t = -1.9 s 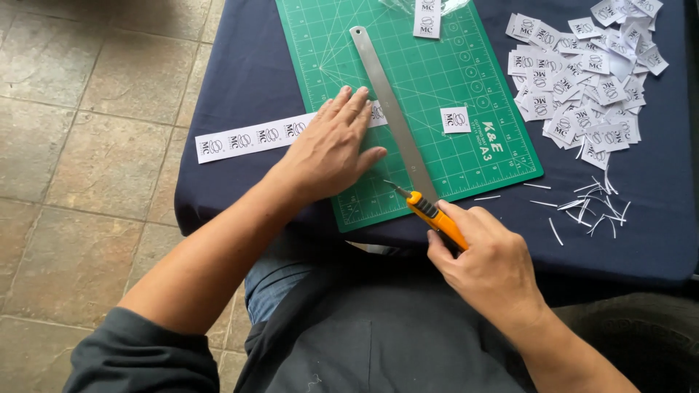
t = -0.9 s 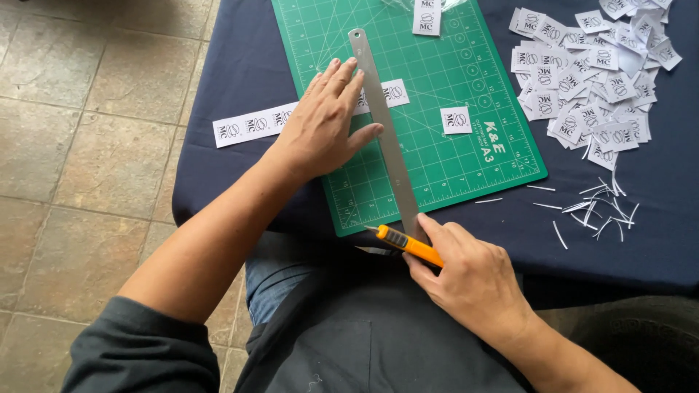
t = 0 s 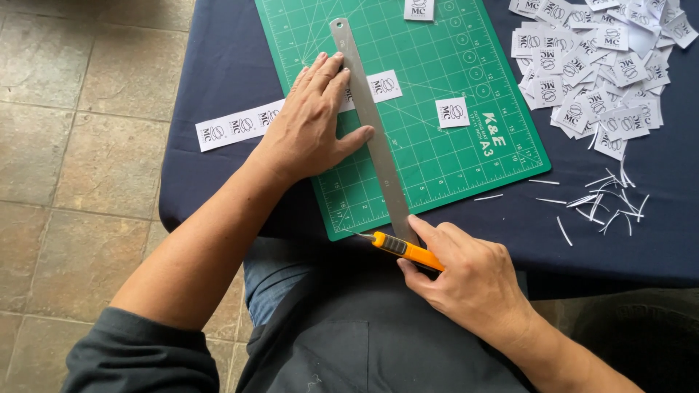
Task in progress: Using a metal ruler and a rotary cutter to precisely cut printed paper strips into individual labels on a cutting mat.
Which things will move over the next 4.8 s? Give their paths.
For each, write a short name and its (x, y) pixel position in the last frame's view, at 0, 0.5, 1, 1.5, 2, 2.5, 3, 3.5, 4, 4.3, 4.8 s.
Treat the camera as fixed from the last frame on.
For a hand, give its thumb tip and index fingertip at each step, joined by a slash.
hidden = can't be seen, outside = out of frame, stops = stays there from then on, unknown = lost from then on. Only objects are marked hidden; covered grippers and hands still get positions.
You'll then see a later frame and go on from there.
steel ruler: (374, 131) (373, 131) (373, 132) (372, 134) (376, 140) (376, 141) (376, 140) (378, 139) (374, 140) (374, 140) (379, 116)
orange utility knife: (407, 251) (407, 250) (408, 250) (409, 249) (403, 114) (387, 109) (382, 110) (389, 135) (513, 105) (509, 175) (429, 219)
printed paper strip: (298, 111) (298, 111) (297, 111) (296, 112) (292, 113) (289, 113) (290, 113) (279, 115) (277, 115) (277, 115) (290, 117)
small white MC label: (452, 112) (452, 112) (452, 112) (452, 112) (452, 112) (452, 112) (452, 112) (452, 112) (467, 122) (502, 145) (502, 145)
small white MC label: hidden hidden hidden hidden hidden hidden hidden (385, 88) (433, 100) (474, 120) (474, 120)
right hand: (406, 259)/(412, 218) (405, 260)/(413, 217) (405, 260)/(413, 217) (404, 262)/(412, 216) (411, 139)/(401, 90) (397, 133)/(387, 89) (390, 133)/(382, 91) (407, 164)/(394, 120) (507, 135)/(531, 73) (489, 209)/(520, 169) (422, 232)/(426, 194)

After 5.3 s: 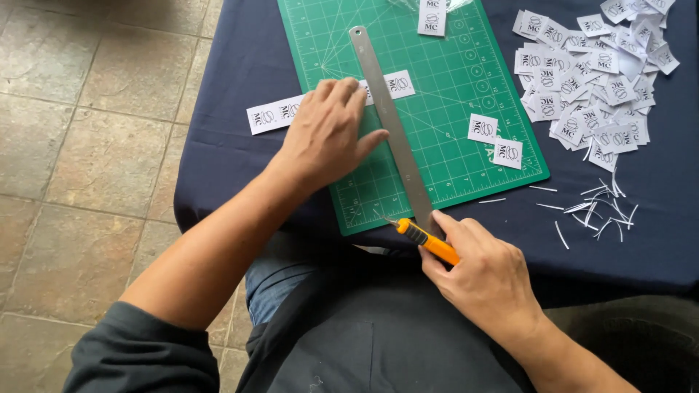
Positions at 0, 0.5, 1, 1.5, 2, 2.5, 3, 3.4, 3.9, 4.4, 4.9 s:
orange utility knife: (428, 241) (428, 246) (429, 244) (429, 245) (428, 244) (421, 117) (406, 106) (399, 100) (429, 129) (527, 151) (425, 226)
printed paper strip: (331, 103) (333, 102) (333, 102) (333, 102) (333, 102) (331, 102) (329, 101) (328, 101) (317, 107) stops
left hand: (387, 135)/(362, 100) (391, 132)/(369, 69) (391, 130)/(369, 66) (391, 130)/(369, 66) (391, 130)/(369, 67) (394, 134)/(375, 102) (395, 130)/(371, 110) (397, 129)/(370, 111) (395, 131)/(371, 108) (448, 164)/(452, 106) (383, 166)/(350, 101)
right hand: (426, 251)/(436, 213) (421, 255)/(429, 215) (422, 253)/(430, 214) (421, 253)/(430, 214) (421, 253)/(430, 214) (430, 136)/(423, 96) (414, 126)/(405, 89) (412, 125)/(404, 94) (442, 150)/(424, 107) (520, 185)/(548, 153) (423, 243)/(433, 206)

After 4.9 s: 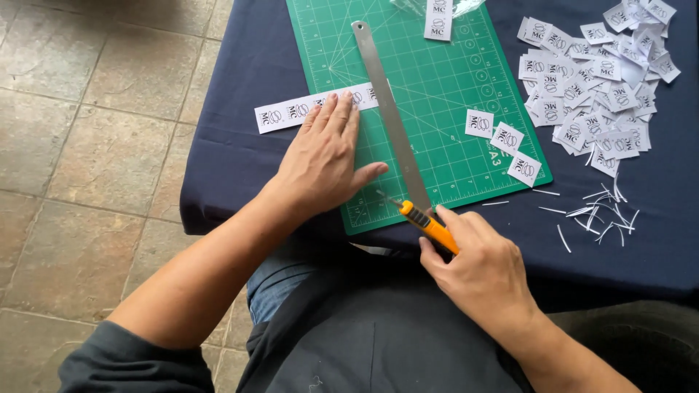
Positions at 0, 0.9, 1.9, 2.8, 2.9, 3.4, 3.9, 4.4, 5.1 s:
orange utility knife: (429, 226) (432, 224) (429, 226) (449, 180) (444, 151) (408, 110) (401, 105) (412, 133) (503, 183)
printed paper strip: (323, 107) (349, 104) hidden (349, 103) (348, 102) (345, 103) (344, 103) (333, 105) (332, 105)
left hand: (389, 166)/(357, 102) (392, 125)/(374, 69) unknown
right hand: (427, 243)/(438, 206) (419, 244)/(432, 227) (418, 244)/(430, 225) (448, 202)/(451, 183) (446, 173)/(448, 155) (415, 130)/(408, 96) (419, 125)/(405, 104) (427, 158)/(415, 118) (494, 207)/(517, 178)

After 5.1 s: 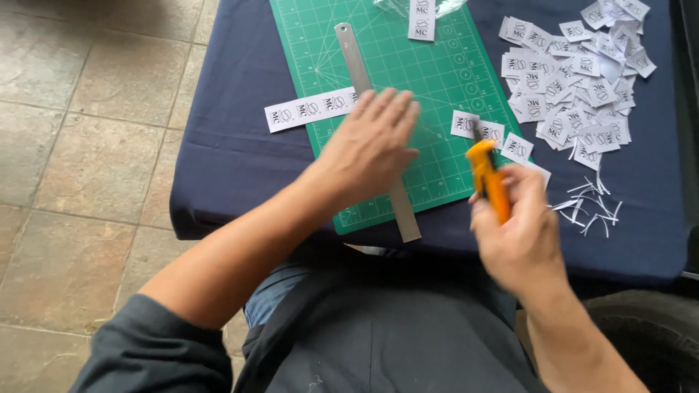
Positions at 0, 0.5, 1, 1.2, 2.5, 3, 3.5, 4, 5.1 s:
orange utility knife: (489, 180) (419, 220) (435, 212) (418, 224) (419, 225) (419, 226) (434, 203) (399, 106) (423, 129)
printed paper strip: (320, 107) (326, 115) (352, 100) (353, 99) (355, 98) (354, 98) (354, 96) (351, 98) (338, 102)
left hand: (417, 155)/(415, 106) (363, 172)/(336, 113) (384, 141)/(362, 89) stops
right hand: (480, 204)/(502, 174) (412, 242)/(419, 205) (420, 236)/(438, 211) (411, 242)/(426, 222) (413, 240)/(423, 216) (413, 239)/(421, 216) (430, 220)/(434, 205) (408, 124)/(398, 85) (429, 149)/(418, 105)

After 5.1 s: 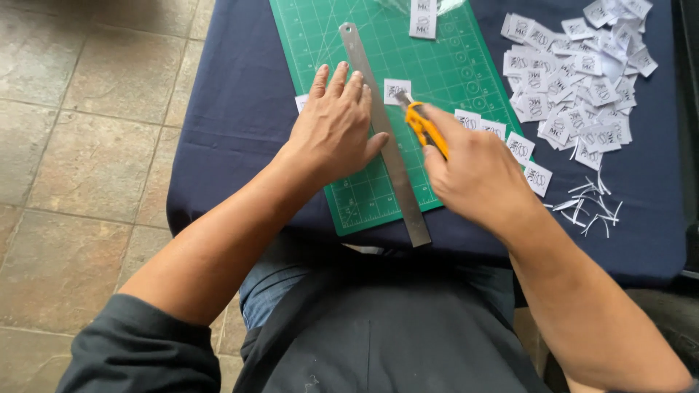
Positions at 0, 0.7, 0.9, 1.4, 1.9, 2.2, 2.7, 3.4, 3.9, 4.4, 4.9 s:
steel ruler: (384, 133) (383, 132) (371, 137) (355, 139) (356, 137) (356, 137) (358, 142) stops
orange utility knife: (426, 129) (425, 228) (401, 231) (395, 241) (395, 242) (395, 241) (384, 117) (364, 112) (382, 146) (481, 185) (431, 225)
printed paper strip: (339, 100) (337, 101) (338, 100) (336, 101) (335, 101) (335, 101) (336, 101) (337, 102) (321, 104) stops
small white MC label: hidden hidden hidden hidden hidden hidden hidden hidden (364, 95) (408, 108) (435, 108)
left hand: (389, 137)/(366, 84) (353, 127)/(335, 81) (360, 144)/(340, 88) (358, 143)/(336, 91) (358, 142)/(337, 90) (358, 141)/(337, 90) (360, 143)/(338, 90) (358, 140)/(338, 88) (361, 141)/(337, 87) (424, 163)/(409, 103) (343, 139)/(328, 109)
right hand: (433, 149)/(421, 104) (409, 249)/(428, 216) (397, 248)/(409, 226) (390, 255)/(400, 224) (384, 254)/(398, 225) (384, 255)/(397, 224) (392, 137)/(384, 95) (381, 134)/(366, 98) (396, 170)/(381, 129) (484, 197)/(492, 155) (410, 248)/(426, 219)

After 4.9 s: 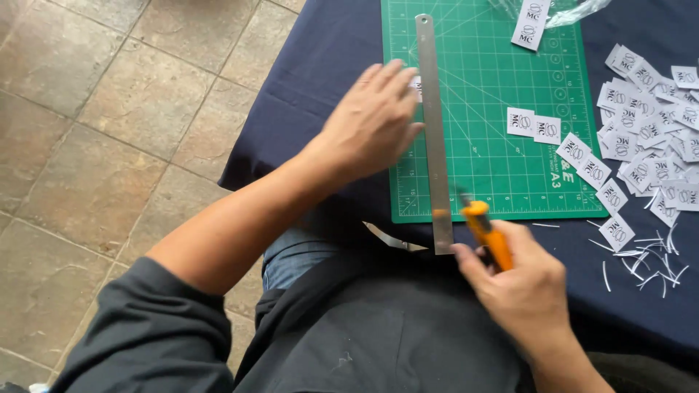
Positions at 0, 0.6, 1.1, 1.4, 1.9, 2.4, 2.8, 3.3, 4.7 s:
orange utility knife: (489, 235) (475, 220) (459, 228) (448, 231) (447, 232) (446, 233) (445, 233) (445, 233) (454, 102)
printed paper strip: (410, 88) (439, 85) stops
left hand: (423, 128)/(416, 94) (434, 139)/(430, 87) (438, 135)/(427, 73) (432, 134)/(422, 55) (435, 128)/(426, 63) stops
right hand: (461, 252)/(485, 228) (456, 240)/(473, 217) (444, 248)/(463, 209) (435, 249)/(454, 212) (439, 246)/(457, 213) (437, 245)/(457, 212) (438, 246)/(457, 212) (434, 249)/(454, 212) (466, 131)/(460, 86)

